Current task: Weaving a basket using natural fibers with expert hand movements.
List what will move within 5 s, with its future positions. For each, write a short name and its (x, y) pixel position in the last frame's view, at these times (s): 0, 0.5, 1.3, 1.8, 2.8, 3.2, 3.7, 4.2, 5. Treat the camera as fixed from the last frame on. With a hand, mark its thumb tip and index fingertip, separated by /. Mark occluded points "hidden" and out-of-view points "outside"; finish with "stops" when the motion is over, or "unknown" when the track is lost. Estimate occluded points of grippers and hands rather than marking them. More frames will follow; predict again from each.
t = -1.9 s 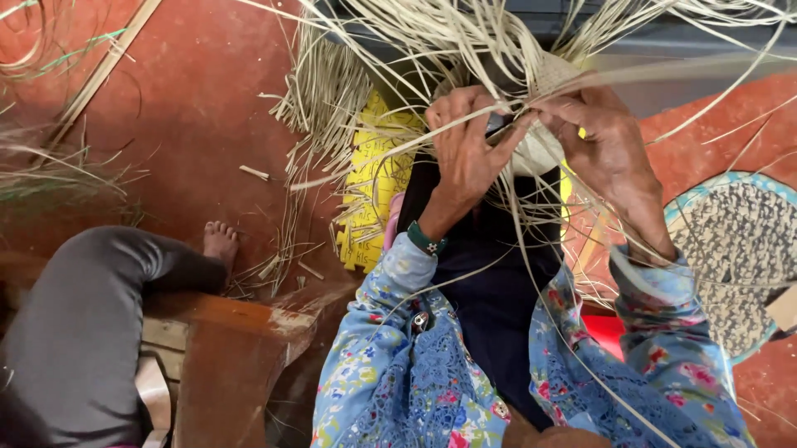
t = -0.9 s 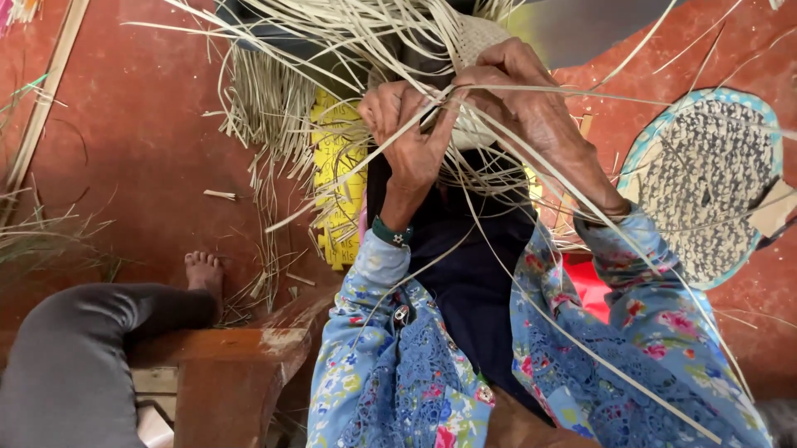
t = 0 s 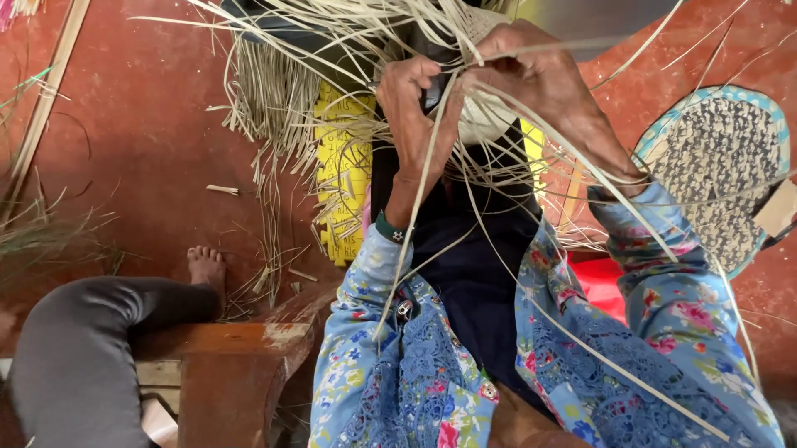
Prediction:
partly woven straw basket: (466, 72) (461, 70) (449, 76) (447, 80) (453, 77) (453, 68) (455, 66) (460, 61) (468, 67)
left hand: (465, 81)/(435, 72) (464, 76)/(429, 54) (425, 107)/(418, 105) (409, 116)/(399, 87) (426, 106)/(417, 73) (436, 99)/(429, 84) (439, 97)/(417, 107) (440, 93)/(420, 61) (452, 101)/(450, 64)
right hand: (462, 78)/(474, 78) (514, 52)/(505, 62) (459, 90)/(457, 94) (450, 104)/(441, 82) (448, 82)/(438, 77) (432, 97)/(434, 75) (456, 103)/(449, 89) (451, 67)/(450, 66) (464, 84)/(459, 43)

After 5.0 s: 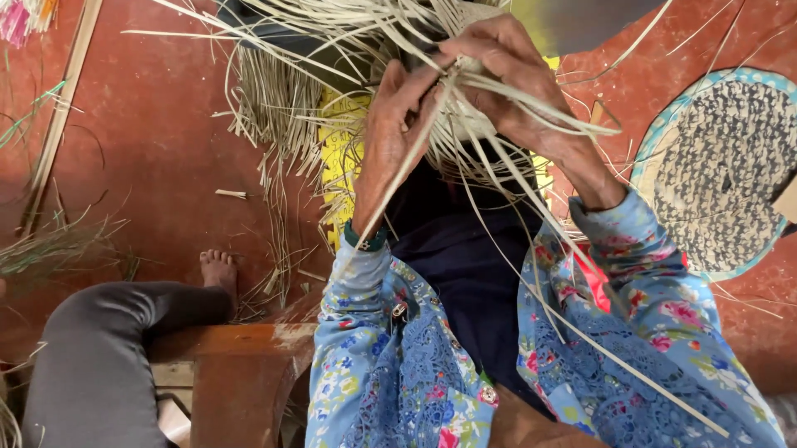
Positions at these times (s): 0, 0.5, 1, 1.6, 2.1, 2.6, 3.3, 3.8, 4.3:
left hand: (446, 103)/(442, 67) (439, 91)/(410, 54) (437, 91)/(411, 73) (442, 90)/(409, 57) (440, 84)/(411, 50) (449, 77)/(410, 43) (455, 76)/(409, 32) (453, 81)/(405, 30) (452, 74)/(400, 27)
right hand: (454, 87)/(445, 48) (442, 84)/(446, 86) (450, 88)/(446, 72) (438, 65)/(437, 69) (462, 105)/(460, 90) (449, 70)/(449, 59) (462, 63)/(461, 67) (446, 118)/(435, 53) unknown

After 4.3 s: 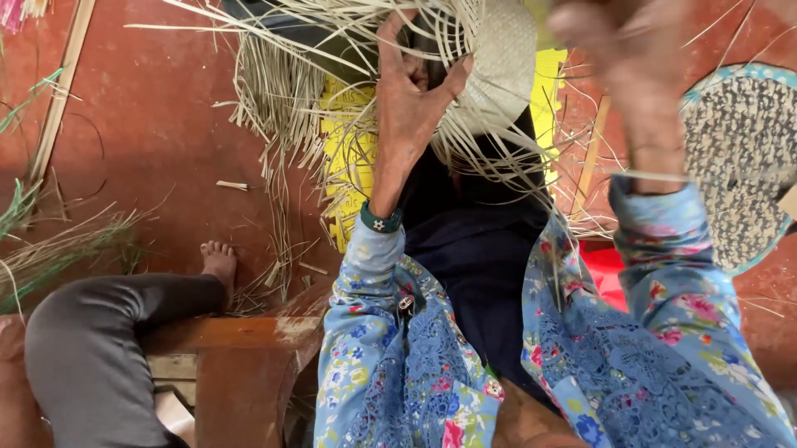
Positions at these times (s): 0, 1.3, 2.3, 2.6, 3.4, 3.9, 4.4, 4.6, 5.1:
left hand: (465, 63)/(412, 14) (454, 79)/(417, 25) (443, 98)/(427, 80) (435, 91)/(428, 71) (432, 91)/(439, 85) (429, 94)/(432, 98) (436, 100)/(435, 89) (437, 95)/(432, 77) (450, 77)/(430, 83)

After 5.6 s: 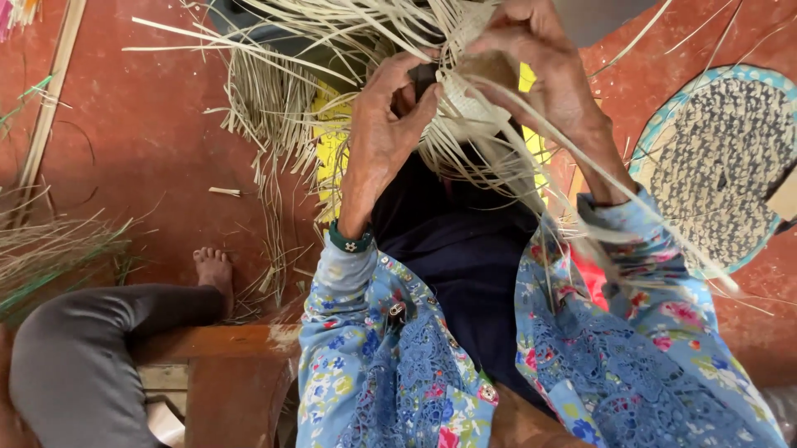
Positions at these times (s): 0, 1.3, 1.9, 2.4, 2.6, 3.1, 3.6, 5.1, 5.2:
left hand: (439, 89)/(435, 57) (440, 94)/(421, 55) (437, 86)/(418, 67) (439, 85)/(421, 70) (446, 80)/(417, 69) (438, 81)/(417, 68) (449, 77)/(417, 65) (448, 83)/(414, 65) (446, 84)/(413, 66)
right hand: (463, 85)/(467, 49) (435, 93)/(444, 81) (440, 85)/(437, 73) (459, 101)/(459, 85) (466, 105)/(460, 82) (454, 80)/(455, 64) (461, 66)/(454, 55) (458, 41)/(449, 31) (456, 41)/(444, 22)

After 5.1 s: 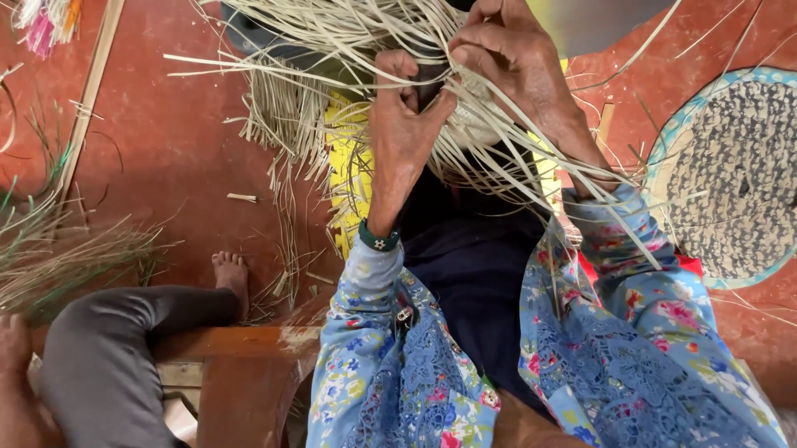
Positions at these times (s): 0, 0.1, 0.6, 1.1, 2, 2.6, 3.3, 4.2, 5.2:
partly woven straw basket: (463, 77) (463, 75) (468, 73) (461, 74) (454, 76) (458, 76) (445, 78) (439, 84) (452, 79)
left hand: (448, 93)/(414, 76) (446, 94)/(413, 78) (447, 91)/(420, 83) (445, 90)/(440, 63) (440, 90)/(440, 68) (446, 94)/(444, 68) (442, 88)/(412, 67) (449, 81)/(429, 79) (457, 81)/(435, 76)
right hand: (455, 53)/(447, 44) (454, 53)/(443, 35) (462, 41)/(441, 41) (453, 45)/(439, 39) (432, 39)/(456, 48) (459, 47)/(459, 49) (470, 132)/(470, 102) (446, 75)/(441, 62) (458, 79)/(446, 65)

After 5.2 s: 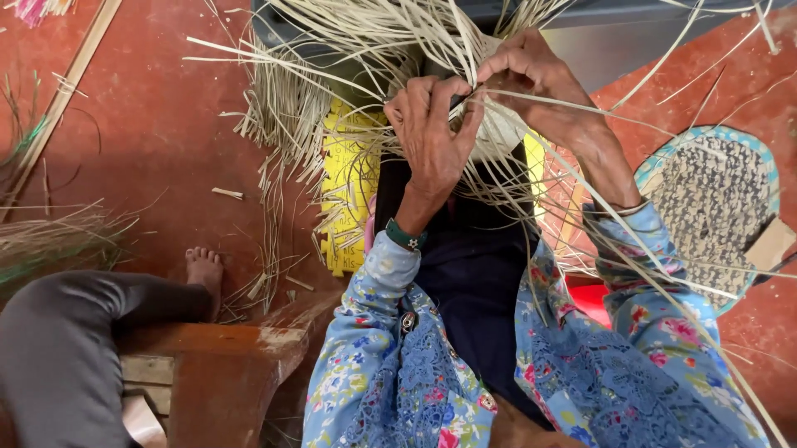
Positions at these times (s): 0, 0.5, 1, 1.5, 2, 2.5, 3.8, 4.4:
left hand: (482, 95)/(462, 88) (478, 97)/(474, 81) (477, 90)/(460, 72) (478, 86)/(451, 68) (470, 82)/(453, 72) (468, 72)/(448, 66) (442, 114)/(445, 96) (462, 101)/(446, 98)
right hand: (484, 93)/(477, 78) (489, 87)/(491, 75) (482, 91)/(487, 76) (487, 78)/(486, 79) (514, 89)/(507, 87) (498, 110)/(482, 81) (452, 89)/(450, 81) (475, 96)/(469, 96)

